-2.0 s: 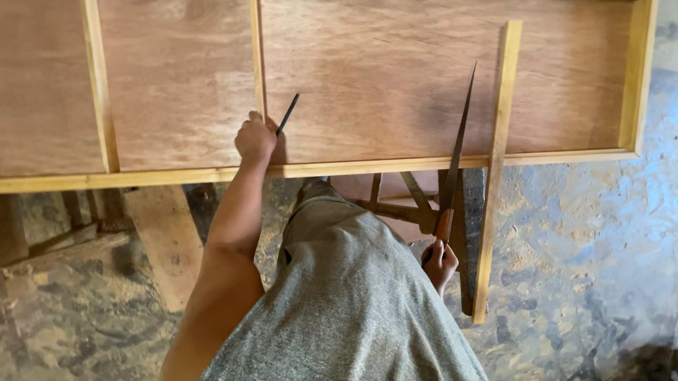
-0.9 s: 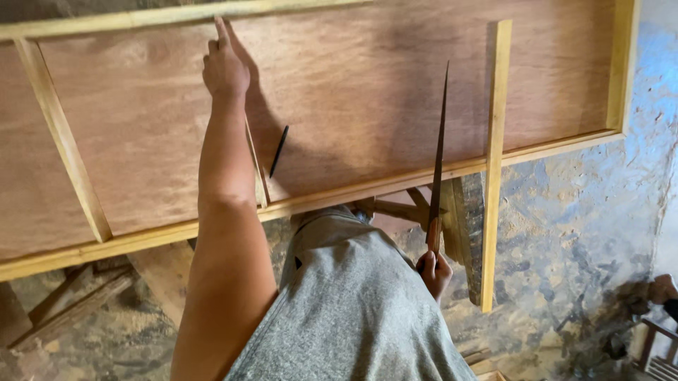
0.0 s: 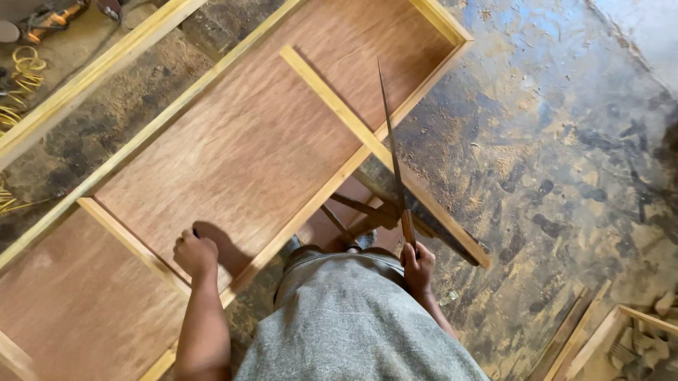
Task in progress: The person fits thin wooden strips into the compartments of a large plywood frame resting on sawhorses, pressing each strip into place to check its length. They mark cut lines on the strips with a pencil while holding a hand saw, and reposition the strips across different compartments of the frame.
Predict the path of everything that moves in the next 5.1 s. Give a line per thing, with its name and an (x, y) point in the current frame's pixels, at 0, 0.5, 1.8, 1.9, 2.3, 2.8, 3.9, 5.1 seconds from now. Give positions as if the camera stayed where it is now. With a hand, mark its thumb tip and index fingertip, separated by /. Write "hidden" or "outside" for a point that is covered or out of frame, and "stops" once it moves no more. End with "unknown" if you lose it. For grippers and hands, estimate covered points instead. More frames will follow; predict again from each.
hand saw: (396, 169) (452, 153) (412, 178) (409, 179) (404, 174) (386, 131) (372, 126) (372, 126)
black pencil: (196, 232) (377, 191) (340, 197) (340, 199) (336, 202) (339, 209) (378, 219) hidden
long thin wooden strip: (383, 155) (383, 155) (328, 189) (325, 188) (318, 187) (329, 186) (351, 178) (332, 235)
left hand: (199, 238)/(190, 233) (390, 190)/(376, 190) (350, 182)/(342, 194) (349, 184)/(340, 197) (349, 189)/(337, 202) (348, 194)/(343, 207) (382, 201)/(382, 206) (365, 273)/(379, 272)
right hand: (407, 243)/(404, 256) (465, 225)/(462, 239) (430, 245)/(443, 248) (427, 246)/(439, 250) (425, 244)/(438, 249) (400, 184)/(406, 180) (405, 222)/(405, 210) (337, 257)/(342, 259)

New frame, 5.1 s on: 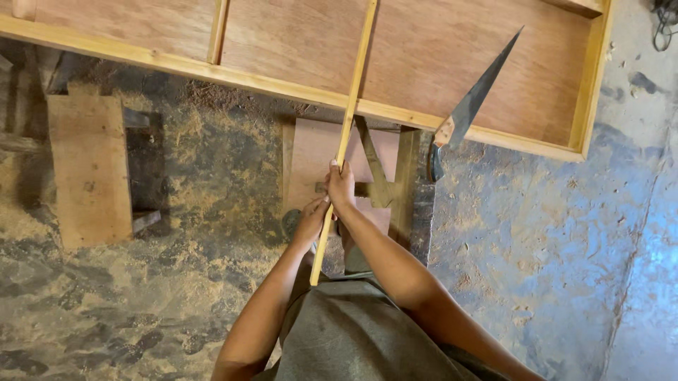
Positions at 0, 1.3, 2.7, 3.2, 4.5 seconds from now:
black pencil: hidden (412, 81) (345, 86) (344, 91) (343, 94)
long thin wooden strip: (345, 138) (356, 89) (360, 111) stops
left hand: (329, 193)/(338, 207) (343, 116)/(320, 115) (363, 113)/(357, 118) stops
right hand: (330, 153)/(330, 160) (390, 96)/(392, 92) (346, 92)/(347, 92) (350, 96)/(354, 97) (350, 97)/(354, 97)

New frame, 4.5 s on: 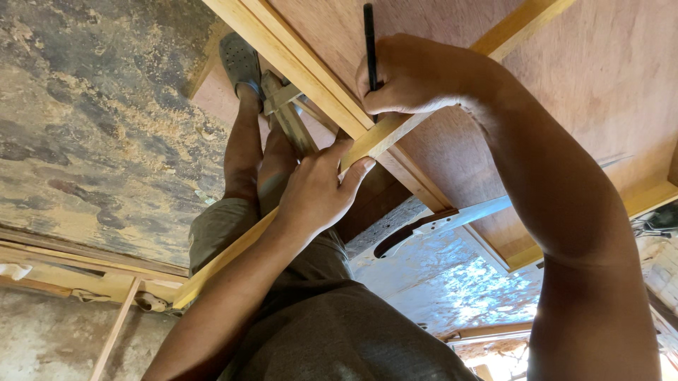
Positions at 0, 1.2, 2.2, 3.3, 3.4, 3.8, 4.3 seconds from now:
hand saw: (477, 212) (496, 203) (252, 352) (240, 332) (241, 337) (239, 347) (234, 353)
black pencil: (371, 58) hidden (461, 75) stops
long thin wooden strip: (371, 143) (327, 123) (341, 238) (270, 281) (269, 278) (273, 273) (277, 268)
left hand: (370, 159)/(359, 148) (270, 168)/(254, 127) (329, 241)/(347, 230) (280, 293)/(285, 272) (274, 290)/(279, 268) stops
right hand: (371, 110)/(377, 109) (378, 209)/(405, 226) (219, 309)/(206, 296) (172, 323)/(159, 297) (173, 331)/(156, 307) (172, 344)/(147, 325) (172, 353)/(149, 339)

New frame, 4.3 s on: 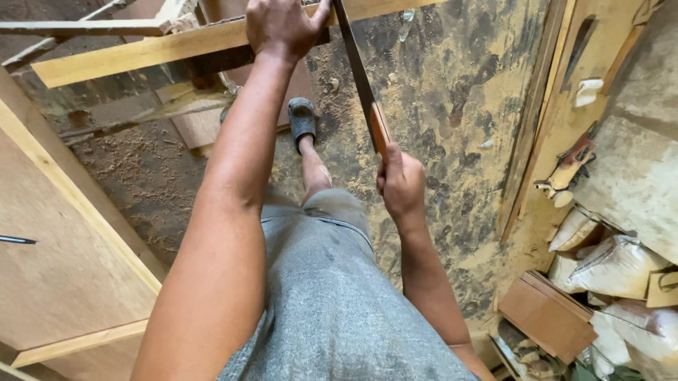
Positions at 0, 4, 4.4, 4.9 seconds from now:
hand saw: (363, 85) (342, 25) (350, 86) (350, 97)
long thin wooden strip: (297, 21) (287, 33) (284, 33) (282, 34)
left hand: outside/(296, 7) outside/(304, 20) stops
right hand: (396, 148)/(380, 178) (364, 94)/(350, 116) (376, 167)/(359, 182) (370, 178)/(355, 198)

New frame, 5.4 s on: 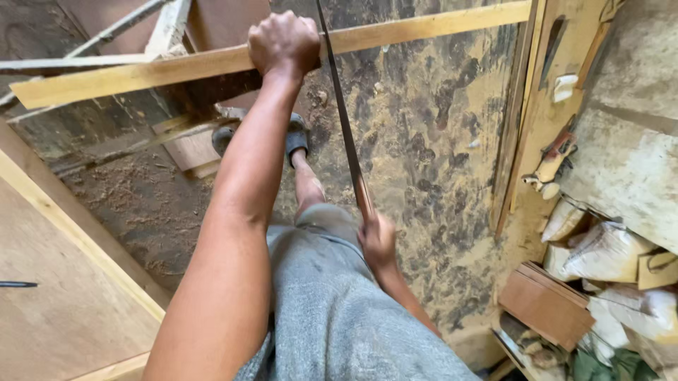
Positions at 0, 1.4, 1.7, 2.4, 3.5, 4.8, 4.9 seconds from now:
hand saw: (344, 122) (347, 125) (326, 75) (373, 198) (364, 137) outside outside
long thin wooden strip: (278, 54) (271, 52) (167, 73) (175, 52) outside hidden hidden
left hand: (295, 17)/(295, 46) (292, 14)/(292, 37) (292, 12)/(291, 31) (287, 49)/(263, 7) outside outside outside
right hand: (373, 209)/(360, 229) (384, 226)/(367, 222) (353, 121)/(345, 149) (384, 193)/(383, 223) (381, 139)/(371, 163) (453, 21)/(449, 26) (459, 17)/(453, 25)

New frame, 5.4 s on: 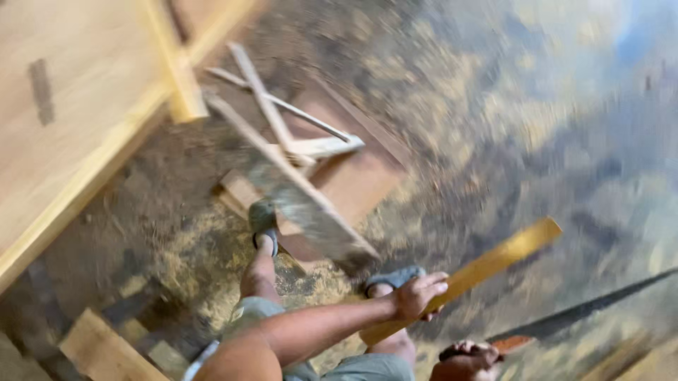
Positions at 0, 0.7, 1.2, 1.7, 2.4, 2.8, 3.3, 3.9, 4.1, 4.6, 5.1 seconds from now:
hand saw: (572, 315) (106, 64) (137, 9) outside outside outside outside outside outside stops
short thin wooden strip: (463, 279) (69, 81) (63, 53) (73, 70) (70, 61) (61, 50) (61, 50) (61, 50) (61, 50) (110, 25) outside
left hand: (441, 282)/(448, 286) (59, 80)/(61, 75) (58, 45)/(56, 49) (54, 47)/(46, 51) (77, 66)/(49, 69) outside outside outside (37, 146)/(14, 131) (89, 45)/(60, 35) outside
right hand: (499, 348)/(480, 348) (229, 187)/(235, 211) (256, 153)/(263, 175) (276, 127)/(282, 147) (270, 100)/(275, 122) (269, 48)/(291, 63) (262, 31)/(283, 28) (241, 19)/(262, 10) (162, 62)/(175, 54) (151, 93)/(163, 72) (193, 64)/(200, 40)

